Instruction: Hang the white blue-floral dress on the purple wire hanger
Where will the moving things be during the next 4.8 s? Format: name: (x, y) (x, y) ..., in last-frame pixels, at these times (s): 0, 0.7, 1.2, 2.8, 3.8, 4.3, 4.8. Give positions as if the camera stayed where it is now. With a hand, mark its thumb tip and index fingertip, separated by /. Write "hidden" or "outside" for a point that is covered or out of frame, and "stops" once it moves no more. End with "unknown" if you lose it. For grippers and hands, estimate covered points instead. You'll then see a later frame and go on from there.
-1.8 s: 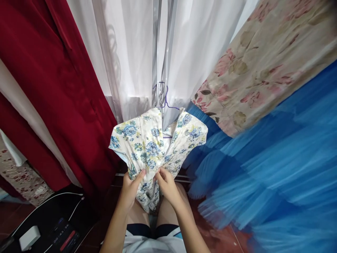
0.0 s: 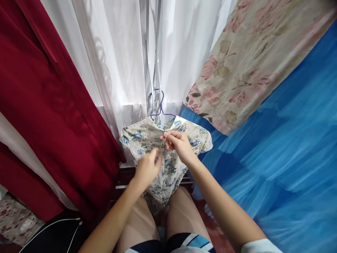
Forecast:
white blue-floral dress: (164, 158) (166, 152) (173, 158) (179, 184) (164, 155) (179, 155) (166, 157)
left hand: (161, 158)/(162, 152) (126, 116)/(129, 118) (149, 157)/(146, 158) (141, 187)/(144, 192) (137, 127)/(141, 126) (143, 119)/(141, 127) (131, 123)/(133, 125)
right hand: (164, 133)/(161, 140) (164, 145)/(165, 153) (182, 155)/(183, 163) (188, 162)/(188, 158) (191, 137)/(202, 119) unknown

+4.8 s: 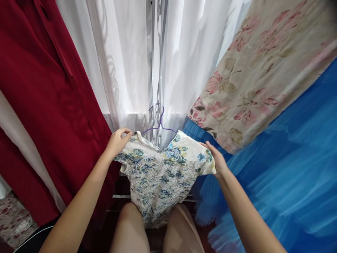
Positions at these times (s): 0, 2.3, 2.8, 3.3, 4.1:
white blue-floral dress: (162, 172) hidden (143, 181) (141, 173) (151, 161)
purple wire hanger: (161, 128) hidden (150, 126) stops

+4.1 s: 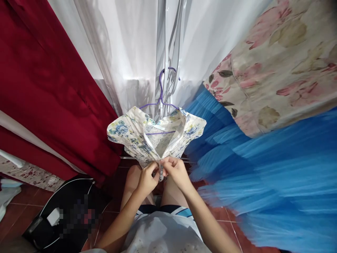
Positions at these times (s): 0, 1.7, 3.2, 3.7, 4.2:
white blue-floral dress: (157, 141) (168, 156) (161, 151) (166, 146) (165, 144)
left hand: (159, 171)/(160, 173) (142, 135)/(144, 140) (122, 138)/(123, 136) (141, 101)/(141, 103) (124, 114)/(129, 111)
right hand: (162, 161)/(161, 166) (167, 157)/(168, 161) (184, 115)/(180, 117) (181, 116)/(178, 120) (214, 137)/(203, 133)

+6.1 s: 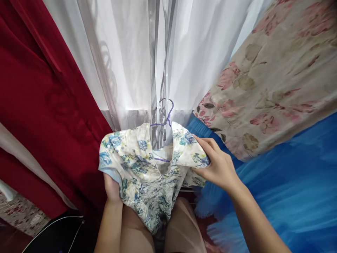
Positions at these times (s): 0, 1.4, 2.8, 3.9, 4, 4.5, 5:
white blue-floral dress: (152, 172) (157, 174) (173, 182) (177, 180) (180, 181) (205, 210) (188, 244)
purple wire hanger: (166, 125) (167, 137) stops
right hand: (195, 163)/(194, 138) (163, 193)/(166, 202) (171, 154)/(169, 159) (183, 185)/(187, 193) (186, 189)/(191, 196) (202, 193)/(180, 208) (201, 250)/(193, 240)

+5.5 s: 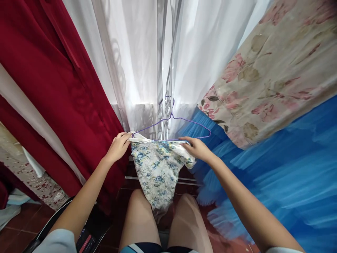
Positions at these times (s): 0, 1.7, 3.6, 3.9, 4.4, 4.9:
white blue-floral dress: (158, 169) (171, 167) (151, 174) (152, 167) (158, 161) (158, 160)
left hand: (133, 142)/(133, 139) (134, 136)/(134, 136) (153, 167)/(152, 160) (143, 175)/(139, 164) (144, 180)/(139, 176) (161, 188)/(162, 188)

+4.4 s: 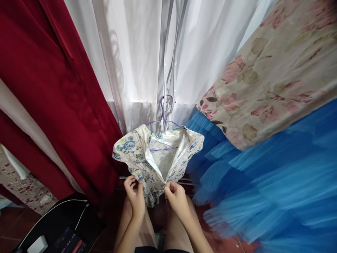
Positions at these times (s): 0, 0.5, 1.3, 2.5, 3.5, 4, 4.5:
white blue-floral dress: (157, 160) (157, 159) (158, 161) (169, 174) (194, 205) (175, 162) (164, 163)
left hand: (142, 180)/(136, 176) (160, 189)/(161, 189) (162, 186)/(163, 189) (151, 152)/(152, 156) (185, 211)/(185, 196) (155, 175)/(152, 182) (126, 147)/(127, 148)
right hand: (166, 187)/(169, 194) (162, 169)/(163, 174) (167, 134)/(169, 139) (172, 175)/(174, 180) (213, 176)/(208, 182) (183, 120)/(190, 130) (179, 129)/(178, 132)

